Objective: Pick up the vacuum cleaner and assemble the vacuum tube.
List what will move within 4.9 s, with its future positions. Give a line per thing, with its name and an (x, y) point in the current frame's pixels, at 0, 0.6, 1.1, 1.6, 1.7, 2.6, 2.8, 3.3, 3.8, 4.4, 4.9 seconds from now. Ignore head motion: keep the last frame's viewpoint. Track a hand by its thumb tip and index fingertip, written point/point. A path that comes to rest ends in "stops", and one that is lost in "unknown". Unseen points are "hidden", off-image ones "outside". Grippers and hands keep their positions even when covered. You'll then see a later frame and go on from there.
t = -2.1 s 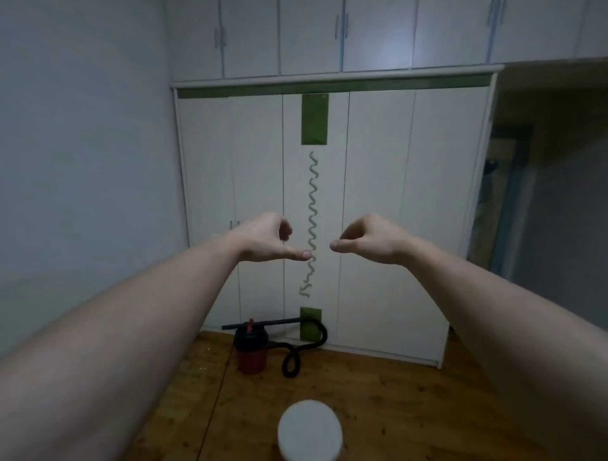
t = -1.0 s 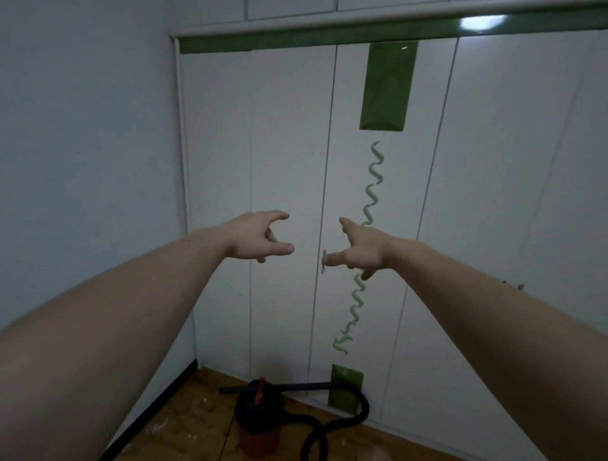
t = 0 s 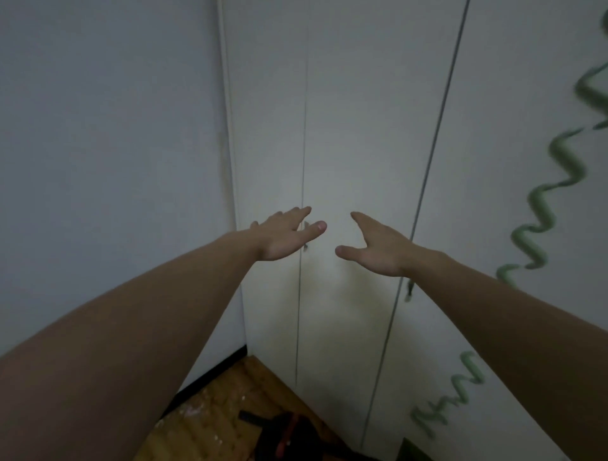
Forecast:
black and red vacuum cleaner: (288, 440) (288, 440) (288, 440) outside outside outside outside outside outside outside outside
black vacuum tube with hose: (309, 440) (309, 440) (309, 440) (302, 435) (301, 438) outside outside outside outside outside outside
left hand: (326, 219)/(305, 204) (284, 392)/(275, 372) (295, 439)/(289, 423) (295, 429)/(292, 428) (294, 431)/(291, 427) outside outside outside outside outside outside
right hand: (335, 245)/(353, 211) (295, 405)/(311, 367) (303, 457)/(312, 425) (301, 448)/(308, 434) (295, 448)/(302, 429) outside outside outside outside outside outside

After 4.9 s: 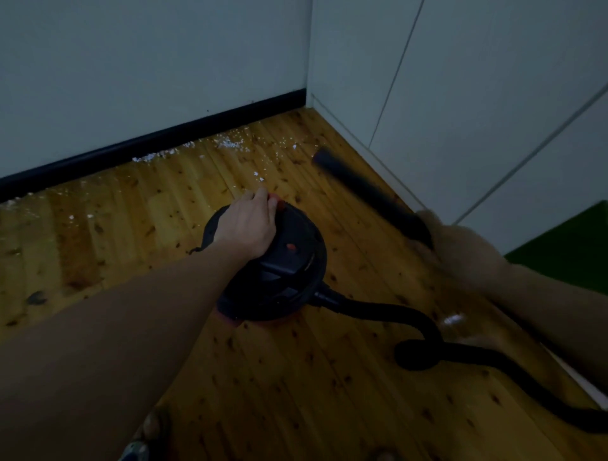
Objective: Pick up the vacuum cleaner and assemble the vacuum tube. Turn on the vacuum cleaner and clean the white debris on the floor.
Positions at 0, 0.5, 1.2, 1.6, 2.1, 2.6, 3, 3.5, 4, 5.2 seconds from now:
black and red vacuum cleaner: (272, 266) (292, 277) (292, 277) (292, 277) (292, 277) (292, 277) (292, 277) (274, 271) (272, 267) (240, 303)
black vacuum tube with hose: (389, 209) (300, 128) (299, 158) (293, 166) (286, 163) (291, 146) (300, 153) (309, 168) (305, 168) (303, 195)
left hand: (271, 196)/(264, 207) (364, 195)/(365, 190) (316, 149)/(320, 157) (322, 154)/(329, 166) (357, 164)/(331, 174) (328, 137)/(315, 148) (293, 134)/(302, 165) (300, 239)/(258, 209) (305, 245)/(259, 211) (245, 241)/(232, 263)
right hand: (406, 240)/(411, 221) (312, 150)/(320, 139) (384, 224)/(390, 197) (367, 214)/(358, 180) (356, 210)/(367, 185) (365, 222)/(379, 207) (353, 221)/(365, 221) (342, 224)/(357, 231) (340, 223)/(356, 228) (320, 256)/(333, 258)

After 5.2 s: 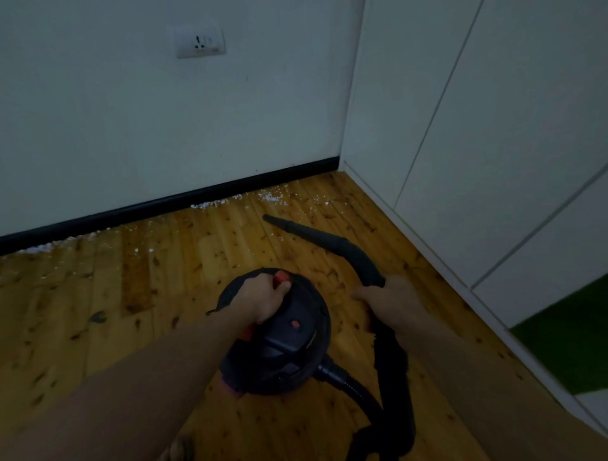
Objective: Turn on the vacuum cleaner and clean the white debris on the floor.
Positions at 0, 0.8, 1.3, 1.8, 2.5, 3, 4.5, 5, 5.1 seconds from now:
black and red vacuum cleaner: (277, 333) (265, 349) (265, 352) (251, 351) stops
black vacuum tube with hose: (340, 246) (339, 275) (337, 284) (275, 264) (240, 262) (245, 257) (222, 274) (235, 260) (240, 255)
black power cord: hidden hidden hidden hidden (129, 399) (73, 420) (84, 371) (160, 341) (156, 343)
left hand: (288, 279)/(275, 297) (286, 297)/(266, 309) (284, 296)/(266, 304) (234, 288)/(238, 294) (199, 359)/(197, 348) (229, 315)/(230, 312) (191, 326)/(210, 322) (165, 352)/(160, 367) (152, 356)/(139, 384)
right hand: (350, 295)/(361, 298) (352, 294)/(346, 329) (350, 302)/(348, 339) (275, 289)/(278, 312) (239, 305)/(243, 315) (247, 299)/(249, 310) (199, 290)/(207, 310) (221, 297)/(225, 305) (228, 293)/(233, 300)

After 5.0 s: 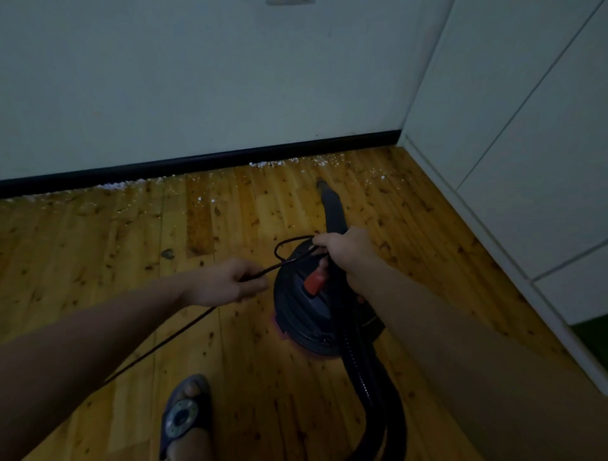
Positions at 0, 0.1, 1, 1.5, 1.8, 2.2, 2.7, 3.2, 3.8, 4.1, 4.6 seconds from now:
black and red vacuum cleaner: (315, 302) (315, 302) (332, 303) (328, 305) (331, 304) (336, 300) (339, 291) (341, 293) (351, 281) (351, 274) (332, 272)
black vacuum tube with hose: (333, 209) (338, 206) (375, 206) (378, 210) (387, 212) (450, 212) (470, 198) (476, 204) (481, 188) (470, 178) (431, 168)
black power cord: (266, 272) (262, 273) (298, 233) (298, 236) (289, 239) (293, 236) (298, 227) (299, 232) (314, 225) (312, 223) (288, 233)
left hand: (268, 282)/(262, 295) (257, 284)/(243, 306) (343, 256)/(336, 265) (360, 261)/(340, 262) (358, 262)/(343, 266) (378, 245)/(353, 260) (377, 234)/(355, 249) (381, 236)/(362, 254) (385, 217)/(367, 237) (382, 209)/(366, 227) (355, 208)/(340, 226)
right hand: (317, 242)/(317, 251) (324, 239)/(324, 248) (365, 242)/(370, 255) (372, 250)/(379, 263) (388, 250)/(396, 265) (443, 252)/(448, 262) (459, 238)/(466, 242) (461, 242)/(472, 248) (464, 219)/(471, 227) (479, 189)/(465, 215) (438, 170)/(426, 207)

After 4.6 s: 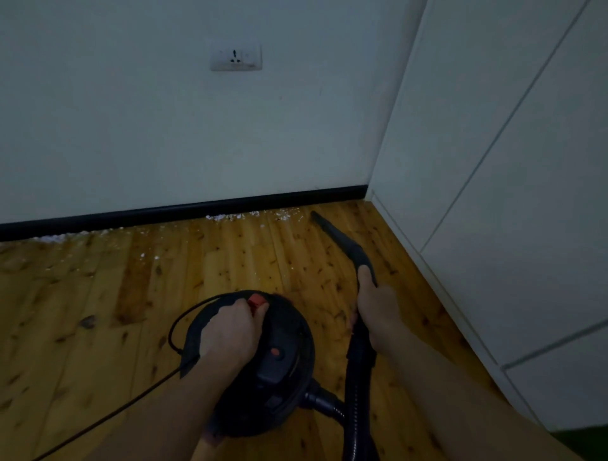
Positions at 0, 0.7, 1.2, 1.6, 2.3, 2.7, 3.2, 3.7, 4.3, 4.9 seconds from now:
black and red vacuum cleaner: (253, 365) (192, 383) (157, 387) (179, 384) (210, 396) (212, 409) (205, 446) outside outside outside
black vacuum tube with hose: (354, 252) (290, 257) (249, 259) (268, 266) (332, 290) (347, 300) (332, 333) (314, 411) outside outside
black power cord: (173, 333) (95, 354) (56, 357) (90, 344) (133, 340) (134, 352) (120, 382) (83, 435) (70, 442) (31, 451)
left hand: (266, 297)/(249, 318) (203, 310)/(186, 331) (173, 312)/(157, 333) (200, 313)/(183, 333) (238, 326)/(220, 344) (242, 336)/(222, 356) (237, 364)/(213, 383) (216, 419)/(190, 438) (201, 421)/(178, 431) (171, 417)/(149, 430)
right hand: (359, 257)/(352, 296) (299, 272)/(292, 309) (260, 276)/(253, 313) (274, 277)/(271, 318) (343, 310)/(334, 338) (358, 317)/(346, 355) (340, 350)/(325, 382) (330, 451)/outside outside outside

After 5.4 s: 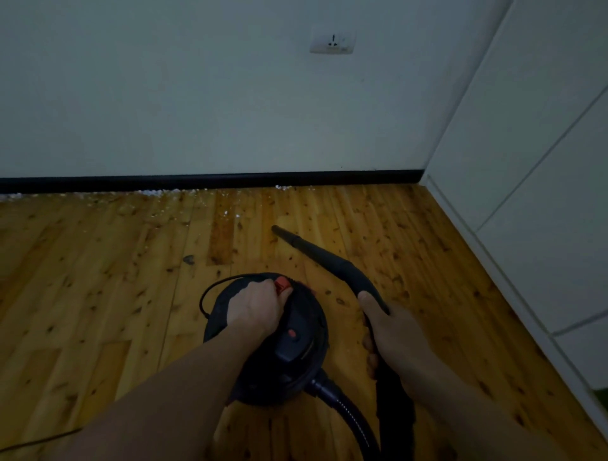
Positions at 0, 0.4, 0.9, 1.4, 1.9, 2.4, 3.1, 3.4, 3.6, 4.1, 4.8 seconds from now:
black and red vacuum cleaner: (270, 340) (269, 319) (273, 303) (275, 283) (277, 267) (275, 266) (274, 268) (273, 266) (277, 263) (280, 268) (249, 269)
black vacuum tube with hose: (346, 271) (336, 243) (326, 225) (324, 208) (320, 196) (328, 194) (344, 196) (350, 196) (355, 196) (364, 198) (318, 195)
black power cord: (204, 293) (205, 275) (210, 266) (214, 250) (218, 235) (217, 234) (217, 234) (218, 229) (225, 225) (226, 231) (188, 237)
left hand: (290, 283)/(270, 294) (287, 263)/(268, 275) (287, 248)/(272, 263) (286, 232)/(271, 247) (288, 220)/(275, 234) (287, 221)/(273, 234) (288, 222)/(272, 236) (288, 221)/(271, 234) (294, 219)/(277, 231) (293, 224)/(277, 234) (258, 228)/(242, 235)
right hand: (361, 293)/(364, 331) (350, 263)/(353, 294) (338, 243)/(344, 279) (335, 224)/(337, 255) (328, 209)/(329, 233) (335, 207)/(335, 235) (351, 209)/(349, 238) (358, 210)/(354, 237) (363, 211)/(361, 237) (371, 213)/(367, 239) (326, 208)/(326, 236)

